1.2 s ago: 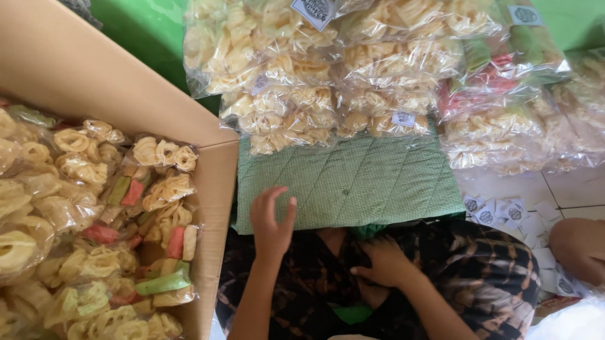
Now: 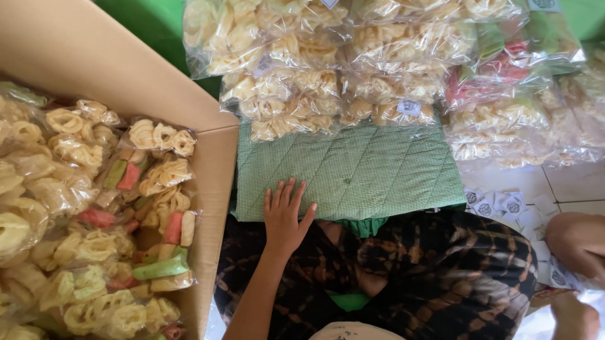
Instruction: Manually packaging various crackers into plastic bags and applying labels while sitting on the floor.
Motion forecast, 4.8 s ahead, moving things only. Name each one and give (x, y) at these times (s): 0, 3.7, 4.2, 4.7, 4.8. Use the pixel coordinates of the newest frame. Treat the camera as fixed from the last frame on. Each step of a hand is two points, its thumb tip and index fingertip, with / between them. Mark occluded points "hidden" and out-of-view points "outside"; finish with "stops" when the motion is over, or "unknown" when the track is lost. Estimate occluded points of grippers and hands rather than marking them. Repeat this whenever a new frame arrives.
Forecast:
clear empty plastic bag: hidden (412, 276) (341, 181) (330, 191) (341, 217)
bundle of empty plastic bags: hidden (546, 277) (561, 328) stops
left hand: (316, 205)/(304, 183) (395, 227)/(402, 230) (301, 166)/(308, 160) (312, 183)/(322, 191) (333, 211)/(343, 221)

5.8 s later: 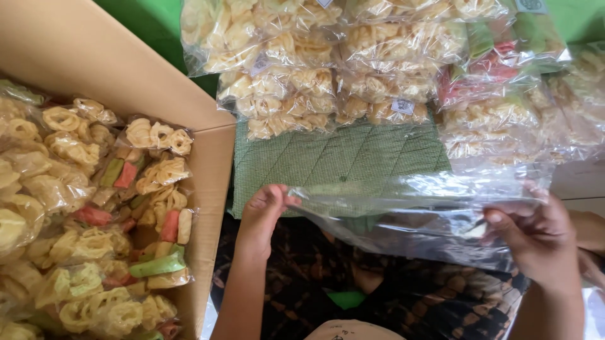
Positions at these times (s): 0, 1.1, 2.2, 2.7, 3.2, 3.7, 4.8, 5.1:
clear empty plastic bag: (416, 217) (352, 188) (367, 197) (341, 194) (354, 178) (341, 178) stops
small packet of yellow lattice crackers: (162, 175) (162, 175) (162, 175) (162, 175) (162, 175) (162, 175) (489, 176) (499, 192)
left hand: (277, 188)/(287, 191) (262, 181)/(265, 179) (289, 215)/(286, 217) (286, 202)/(275, 191) (322, 216)/(301, 198) (217, 172)/(187, 160) (372, 199)/(373, 173) (379, 204)/(377, 180)
right hand: (493, 229)/(520, 180) (438, 187)/(442, 173) (439, 193)/(445, 177) (408, 189)/(411, 180) (431, 160)/(449, 144) (485, 191)/(497, 187) (492, 191)/(519, 189) (525, 197)/(543, 197)

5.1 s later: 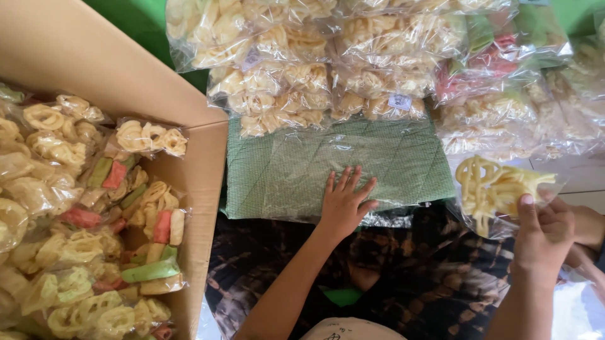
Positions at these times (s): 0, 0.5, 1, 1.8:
small packet of yellow lattice crackers: (499, 192) (463, 183) (505, 174) (520, 177)
small packet of pale yellow curly crackers: (154, 203) (154, 203) (154, 203) (131, 172)
left hand: (377, 203)/(375, 178) (366, 191)/(373, 173) (322, 162)/(321, 145) (150, 185)/(118, 174)
right hand: (524, 196)/(542, 195) (485, 192)/(499, 194) (532, 197)/(536, 199) (556, 200)/(550, 208)

